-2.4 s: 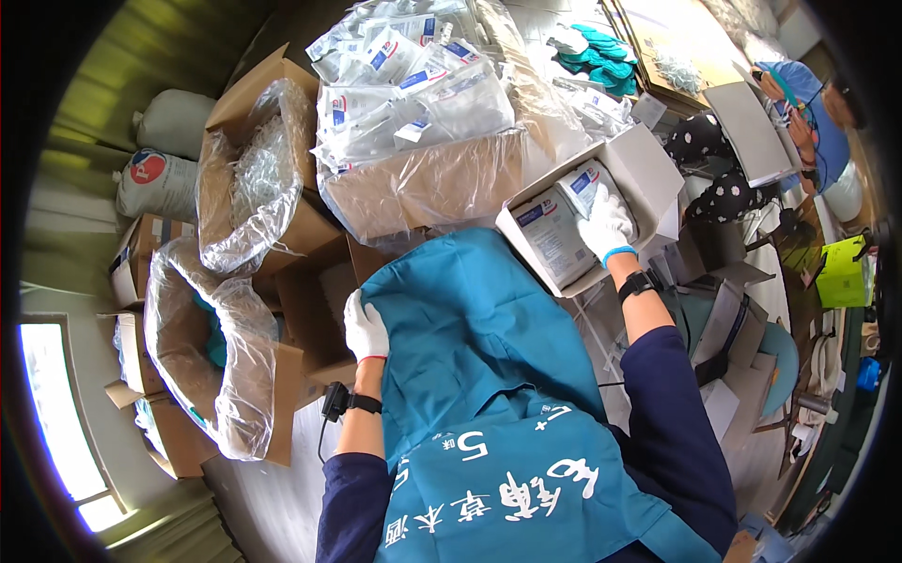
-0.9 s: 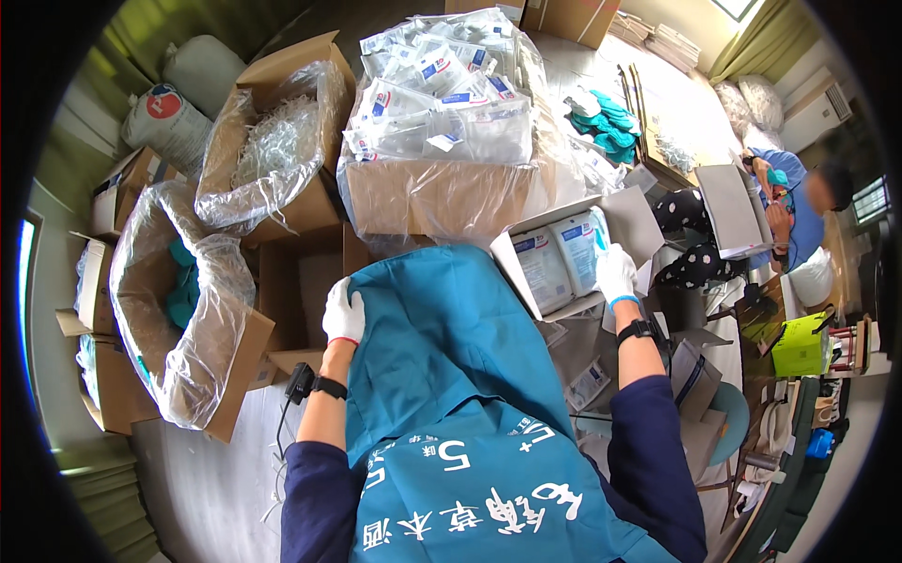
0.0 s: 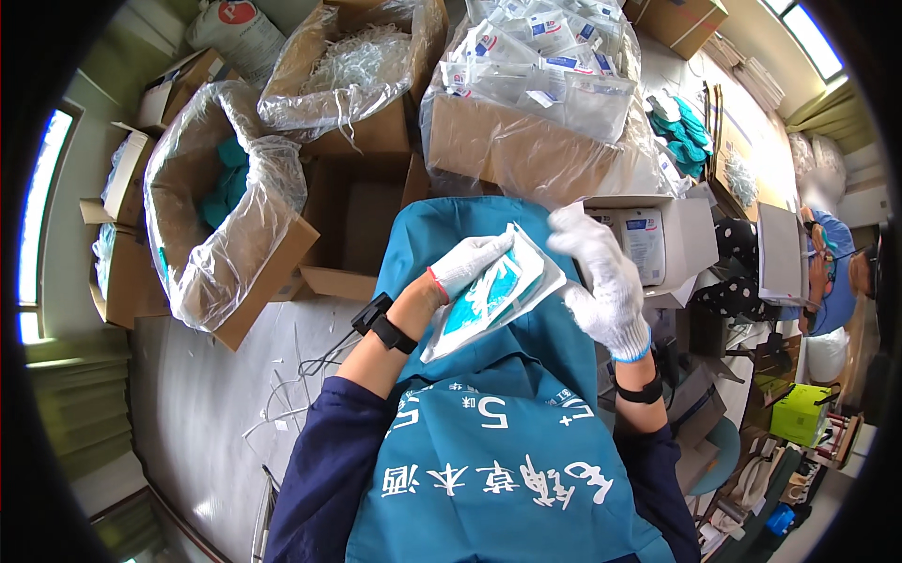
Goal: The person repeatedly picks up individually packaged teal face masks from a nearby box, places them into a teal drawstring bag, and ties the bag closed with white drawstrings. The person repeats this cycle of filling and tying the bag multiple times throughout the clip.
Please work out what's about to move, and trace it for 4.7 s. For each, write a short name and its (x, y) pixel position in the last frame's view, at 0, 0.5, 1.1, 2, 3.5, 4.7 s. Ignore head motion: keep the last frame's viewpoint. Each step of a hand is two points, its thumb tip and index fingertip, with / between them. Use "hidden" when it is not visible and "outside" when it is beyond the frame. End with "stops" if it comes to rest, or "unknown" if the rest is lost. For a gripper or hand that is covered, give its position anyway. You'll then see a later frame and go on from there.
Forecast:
clear printed mask packet: (486, 291) (475, 309) (472, 304) (498, 293) (501, 275) (456, 256)
clear printed mask packet: (510, 303) (485, 322) (497, 329) (497, 329) (487, 308) (471, 292)
teal folded face mask: (492, 289) (486, 302) (486, 301) hidden hidden (467, 242)
teal folded face mask: hidden hidden (504, 327) (504, 327) (495, 301) (493, 258)
left hand: (507, 236)/(518, 254) (516, 261)/(522, 272) (506, 271)/(502, 273) (495, 325)/(496, 318) (491, 296)/(491, 283) (435, 264)/(428, 255)
right hand: (565, 275)/(568, 249) (520, 307)/(527, 238) (526, 292)/(524, 287) (494, 251)/(507, 256) (537, 302)/(534, 294) (539, 227)/(489, 227)

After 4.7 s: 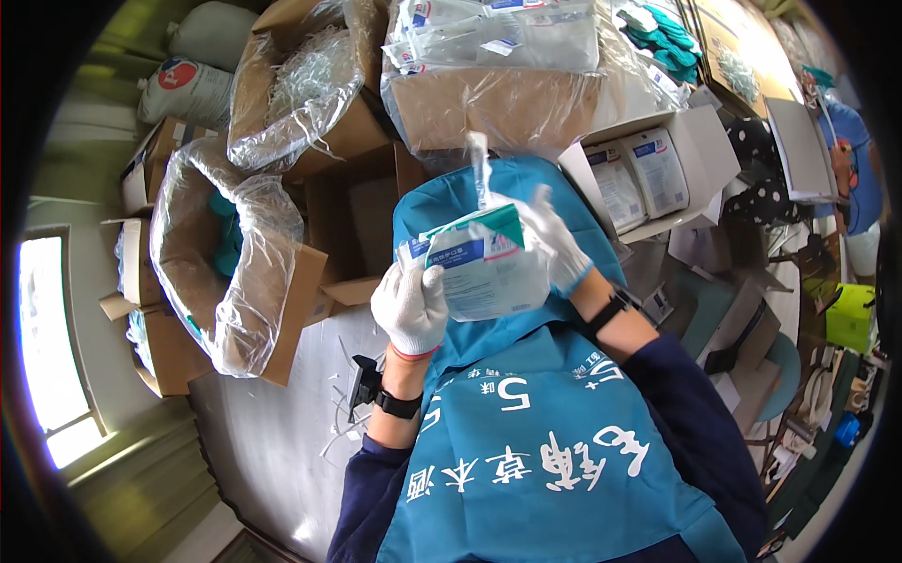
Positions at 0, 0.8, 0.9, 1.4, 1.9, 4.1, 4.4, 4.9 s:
clear printed mask packet: (458, 242) (452, 223) (450, 223) (496, 253) (523, 239) hidden hidden hidden
clear printed mask packet: (486, 273) (492, 260) (490, 259) (501, 268) (521, 255) hidden hidden hidden
teal folded face mask: (465, 224) (454, 209) (449, 209) (452, 244) (327, 241) (442, 261) (425, 257) (450, 194)
teal folded face mask: (500, 229) (503, 223) (500, 222) (488, 246) (506, 232) (456, 177) (467, 143) (494, 212)
bunch of white elastic straps: hidden hidden hidden hidden hidden (463, 234) (445, 178) (473, 273)
left hand: (433, 263)/(425, 254) (434, 286)/(438, 277) (428, 285)/(434, 276) (449, 260)/(446, 246) (328, 247)/(323, 234) (388, 190)/(401, 182) (336, 193)/(366, 175) (346, 173)/(392, 172)
right hand: (539, 184)/(489, 197) (526, 274)/(517, 244) (530, 271)/(524, 241) (547, 262)/(550, 247) (562, 254)/(566, 240) (487, 154)/(474, 135) (492, 157)/(490, 139) (479, 238)/(473, 184)

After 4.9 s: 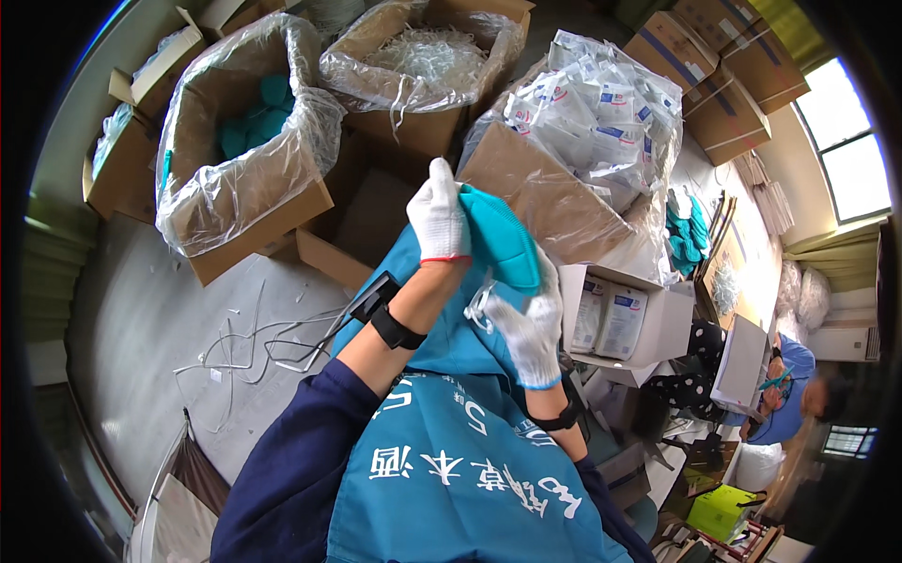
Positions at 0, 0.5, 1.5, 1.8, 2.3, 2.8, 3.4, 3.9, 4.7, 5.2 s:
teal folded face mask: (496, 236) (502, 201) (525, 273) (497, 249) (456, 231) (508, 356) (247, 80) hidden hidden hidden
teal folded face mask: (516, 272) (517, 222) (532, 303) (506, 258) (467, 245) (509, 371) (264, 100) hidden hidden hidden
bunch of white elastic straps: (482, 304) (531, 295) (490, 359) (526, 300) (478, 319) (538, 233) (515, 288) (551, 295) (499, 341) (505, 443)
left hand: (439, 160)/(466, 188) (497, 192)/(501, 192) (484, 252)/(487, 304) (439, 248)/(466, 263) (457, 222)/(455, 224) (500, 343)/(504, 331) (267, 126)/(277, 126) (496, 304)/(510, 267) (492, 363)/(486, 362) (457, 444)/(442, 439)
right hand: (508, 282)/(526, 243) (558, 254)/(547, 278) (544, 242)/(524, 224) (526, 255)/(527, 254) (494, 265)/(484, 280) (534, 222)/(536, 225) (526, 275)/(511, 282) (581, 269)/(566, 267) (496, 357)/(504, 356) (501, 465)/(500, 451)

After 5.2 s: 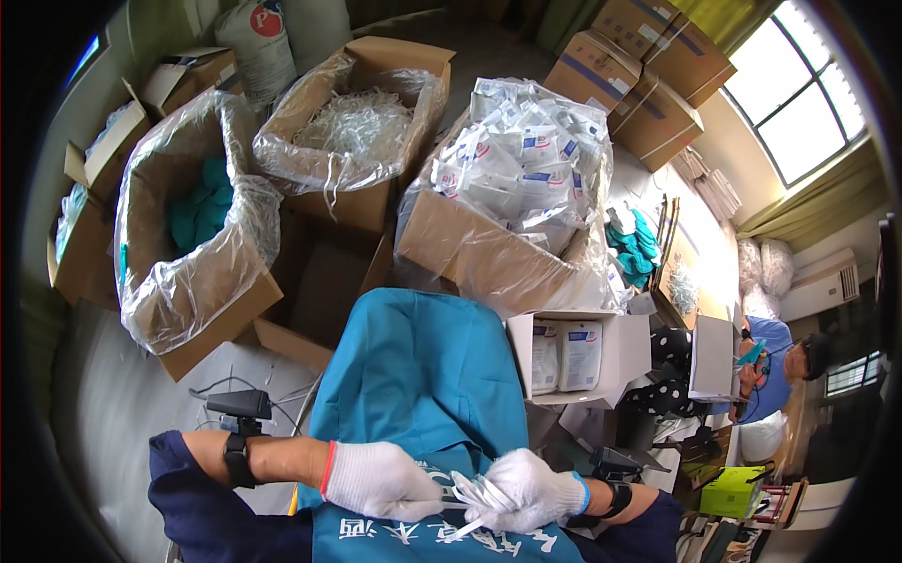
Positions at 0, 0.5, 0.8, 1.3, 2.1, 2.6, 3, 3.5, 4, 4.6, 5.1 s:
bunch of white elastic straps: (475, 502) (534, 415) (552, 327) (525, 339) (539, 365) (470, 457) (519, 500) (474, 352) (410, 352) (333, 95) hidden
left hand: (430, 512)/(417, 508) (335, 361)/(328, 376) (463, 326)/(475, 337) (520, 370)/(514, 379) (517, 386)/(505, 407) (454, 468)/(450, 472) (346, 433)/(339, 441) (358, 296)/(346, 279) (413, 349)/(414, 343) (312, 120)/(310, 123) (386, 324)/(368, 337)
right hand: (476, 521)/(474, 509) (533, 419)/(532, 429) (588, 280)/(589, 313) (557, 284)/(562, 322) (588, 291)/(577, 320) (461, 474)/(469, 461) (508, 488)/(506, 489) (477, 341)/(462, 340) (423, 373)/(415, 349) (490, 403)/(474, 401) (557, 376)/(553, 374)

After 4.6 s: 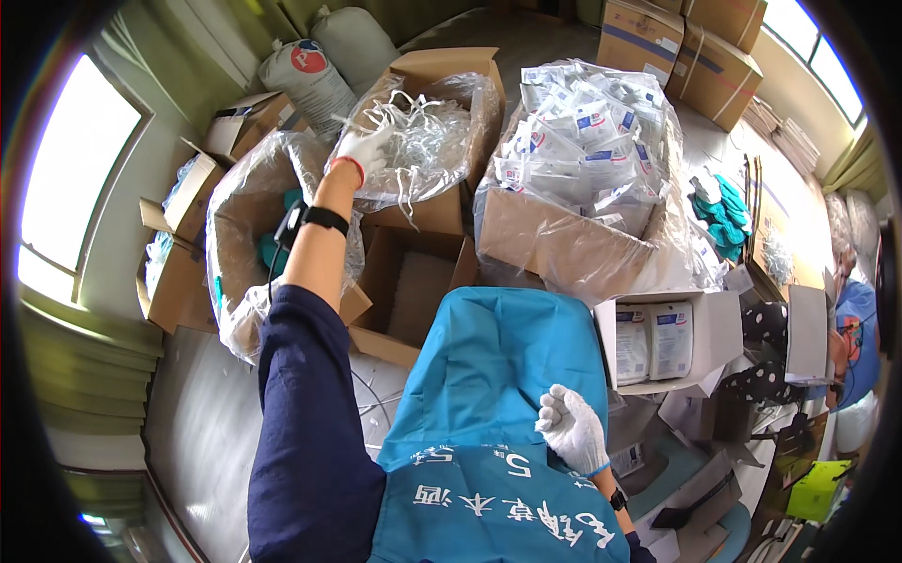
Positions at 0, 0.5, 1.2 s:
left hand: (385, 141)/(385, 144) (479, 319)/(463, 332) (479, 316)/(467, 331)
right hand: (573, 394)/(558, 392) (647, 367)/(644, 365) (683, 343)/(689, 346)

